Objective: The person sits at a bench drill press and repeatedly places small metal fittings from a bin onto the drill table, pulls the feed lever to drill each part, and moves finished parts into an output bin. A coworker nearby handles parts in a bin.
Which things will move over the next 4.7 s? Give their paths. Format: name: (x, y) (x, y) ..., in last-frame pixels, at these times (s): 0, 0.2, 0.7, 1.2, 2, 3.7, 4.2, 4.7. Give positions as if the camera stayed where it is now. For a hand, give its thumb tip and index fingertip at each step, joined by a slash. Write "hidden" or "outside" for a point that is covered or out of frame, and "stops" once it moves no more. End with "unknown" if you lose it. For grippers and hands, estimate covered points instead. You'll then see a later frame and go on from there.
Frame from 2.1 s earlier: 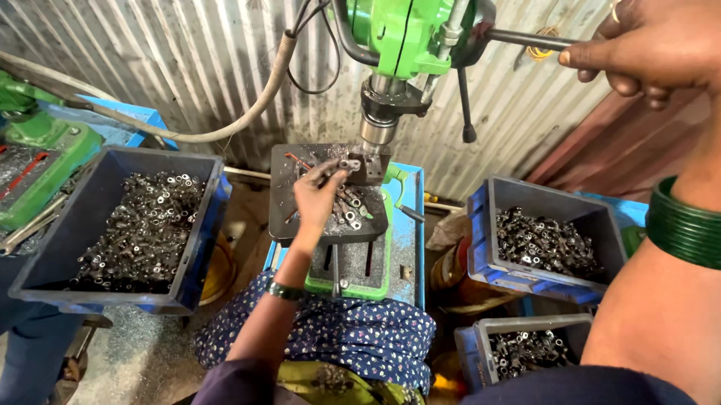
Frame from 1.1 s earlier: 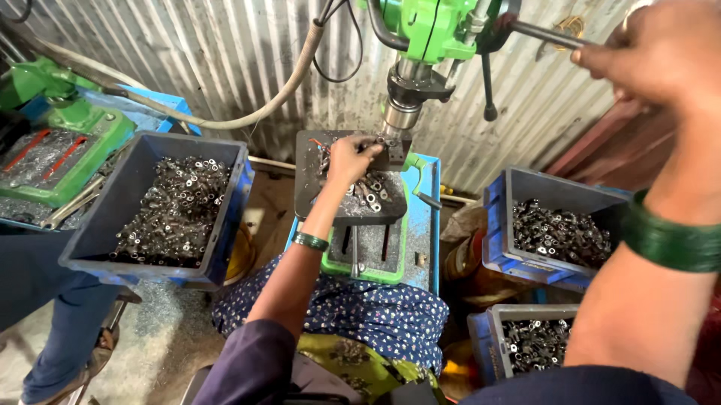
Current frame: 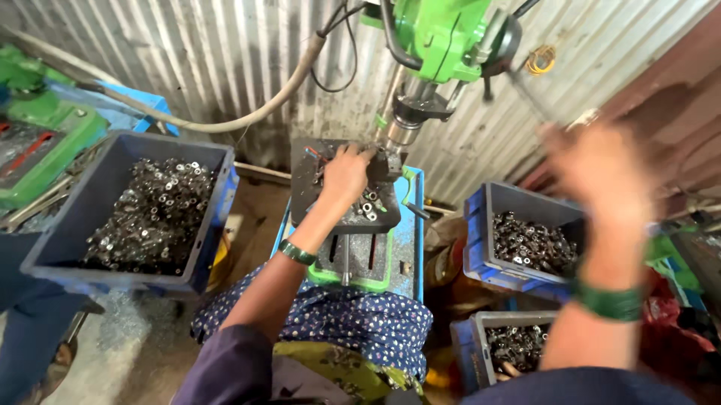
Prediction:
drill press feed lever: (530, 97) (562, 35) (501, 124) (494, 126) (536, 53) hidden hidden (574, 33)
left hand: (363, 165)/(373, 150) (358, 169)/(372, 146) (356, 170)/(368, 154) (353, 169)/(362, 156) (362, 153)/(353, 165) (385, 141)/(366, 135) (390, 131)/(371, 127) (385, 151)/(371, 145)
right hand: (538, 117)/(567, 145) (581, 41)/(617, 70) (506, 158)/(520, 180) (497, 160)/(510, 182) (569, 67)/(601, 81) unknown

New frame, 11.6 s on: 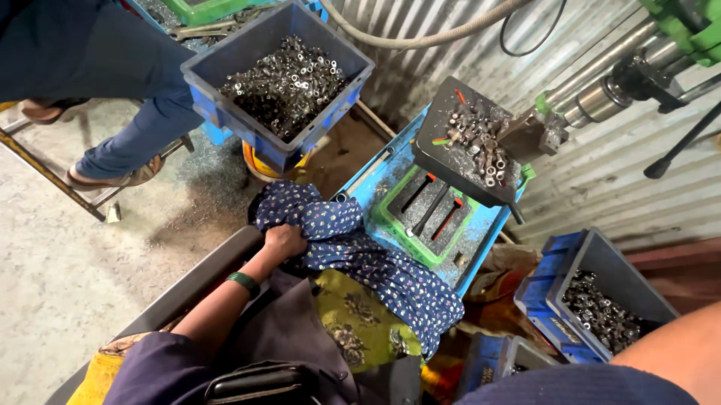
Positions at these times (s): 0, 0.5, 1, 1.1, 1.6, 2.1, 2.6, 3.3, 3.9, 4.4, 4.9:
drill press feed lever: hidden hidden outside outside outside outside outside outside (698, 177) outside (693, 169)
small metal fitting with holes: hidden hidden hidden hidden (449, 129) (500, 132) (512, 135) (519, 139) (510, 137) stops
left hand: (305, 238)/(299, 234) (309, 243)/(300, 232) (370, 164)/(363, 160) (409, 155)/(398, 151) (442, 137)/(437, 129) (495, 137)/(491, 126) (504, 138)/(508, 127) (508, 148)/(519, 138) (492, 146)/(508, 135) (493, 142)/(515, 122) (489, 144)/(511, 129)

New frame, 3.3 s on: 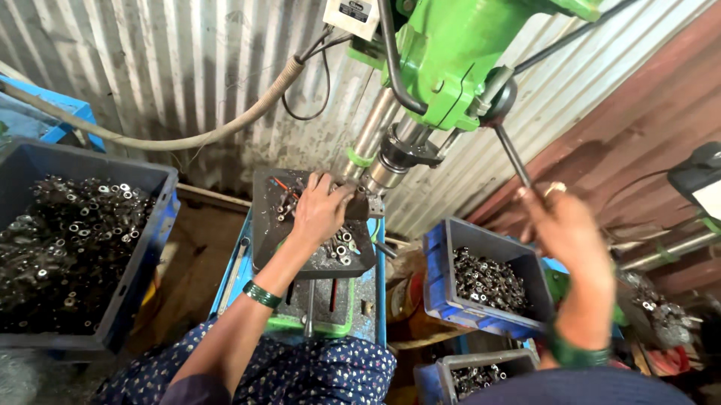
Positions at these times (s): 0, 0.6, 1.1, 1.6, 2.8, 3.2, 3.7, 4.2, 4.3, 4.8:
drill press feed lever: (515, 161) (486, 169) (528, 104) (481, 166) (521, 117) (505, 148) (483, 172) (508, 151) (530, 120) (526, 105)
small metal fitting with holes: (354, 187) (345, 188) (343, 183) (346, 185) (338, 188) (340, 187) (340, 194) (344, 186) (345, 187) (316, 182)
left hand: (349, 198)/(353, 187) (335, 202)/(342, 188) (334, 198)/(342, 176) (332, 200)/(342, 182) (333, 184)/(333, 182) (335, 192)/(333, 184) (329, 199)/(325, 191) (344, 188)/(337, 180) (345, 187)/(339, 179) (322, 178)/(314, 172)
right hand: (523, 192)/(524, 204) (488, 201)/(498, 217) (563, 119)/(588, 137) (484, 197)/(493, 213) (547, 139)/(567, 157) (516, 170)/(535, 193) (486, 203)/(501, 228) (516, 170)/(538, 196) (550, 132)/(574, 159) (557, 121)/(583, 140)

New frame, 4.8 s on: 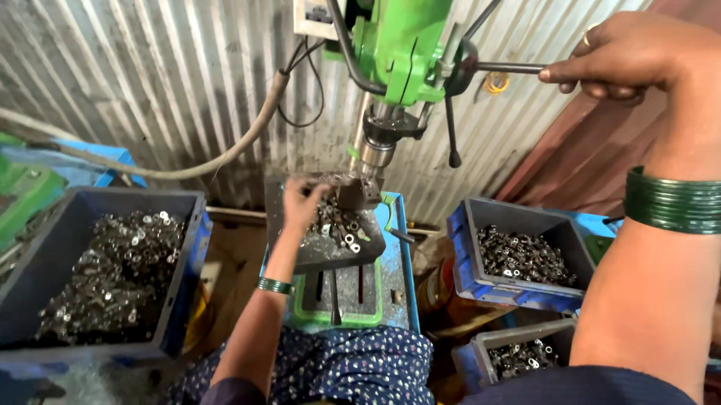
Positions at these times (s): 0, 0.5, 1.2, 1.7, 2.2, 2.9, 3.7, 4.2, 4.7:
drill press feed lever: (510, 68) (497, 66) (490, 65) (494, 67) (489, 73) (478, 65) (479, 68) (469, 122) (475, 134)
small metal fitting with holes: hidden hidden hidden hidden hidden (331, 178) (338, 177) (348, 175) (352, 181)
left hand: (330, 177)/(321, 173) (292, 193)/(275, 186) (292, 201)/(287, 180) (278, 191)/(274, 186) (280, 165)/(275, 156) (327, 182)/(324, 171) (342, 180)/(338, 171) (343, 176)/(335, 156) (281, 213)/(275, 202)
right hand: (543, 77)/(577, 91) (528, 76)/(560, 89) (525, 74)/(550, 92) (522, 81)/(552, 93) (512, 89)/(547, 100) (503, 77)/(531, 96) (504, 81)/(529, 95) (478, 150)/(497, 168) (479, 162)/(497, 185)

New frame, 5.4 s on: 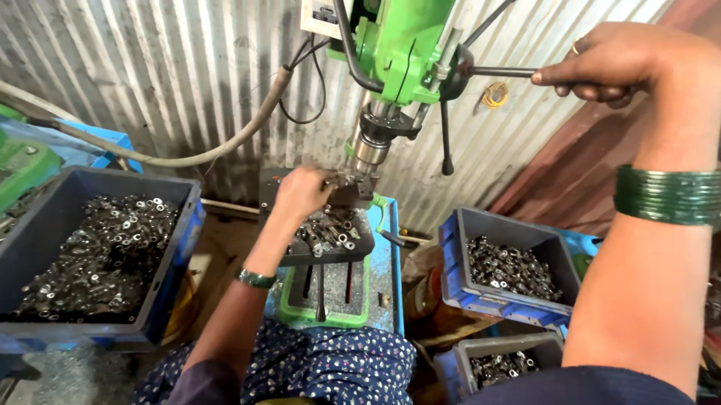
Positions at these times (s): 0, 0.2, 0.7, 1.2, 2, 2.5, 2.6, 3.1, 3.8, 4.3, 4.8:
drill press feed lever: (504, 71) (502, 72) (495, 91) (465, 142) (493, 73) (494, 79) (494, 78) (504, 71) (509, 70) (507, 71) (500, 77)
small metal fitting with holes: (345, 178) (344, 182) (348, 178) (350, 177) (350, 177) (348, 176) (347, 176) (295, 234) (298, 268) (292, 273) (322, 215)
left hand: (339, 185)/(337, 173) (337, 182)/(331, 187) (352, 176)/(345, 186) (284, 201)/(278, 196) (288, 196)/(282, 190) (344, 181)/(341, 162) (345, 180)/(346, 162) (298, 246)/(286, 228) (300, 277)/(290, 260) (298, 281)/(284, 265) (322, 228)/(313, 211)
right hand: (542, 81)/(588, 97) (534, 81)/(566, 98) (514, 113)/(548, 132) (472, 172)/(486, 193) (521, 85)/(562, 104) (521, 88)/(565, 110) (523, 90)/(562, 109) (528, 80)/(556, 97) (523, 80)/(556, 101) (516, 86)/(546, 106) (519, 91)/(546, 109)

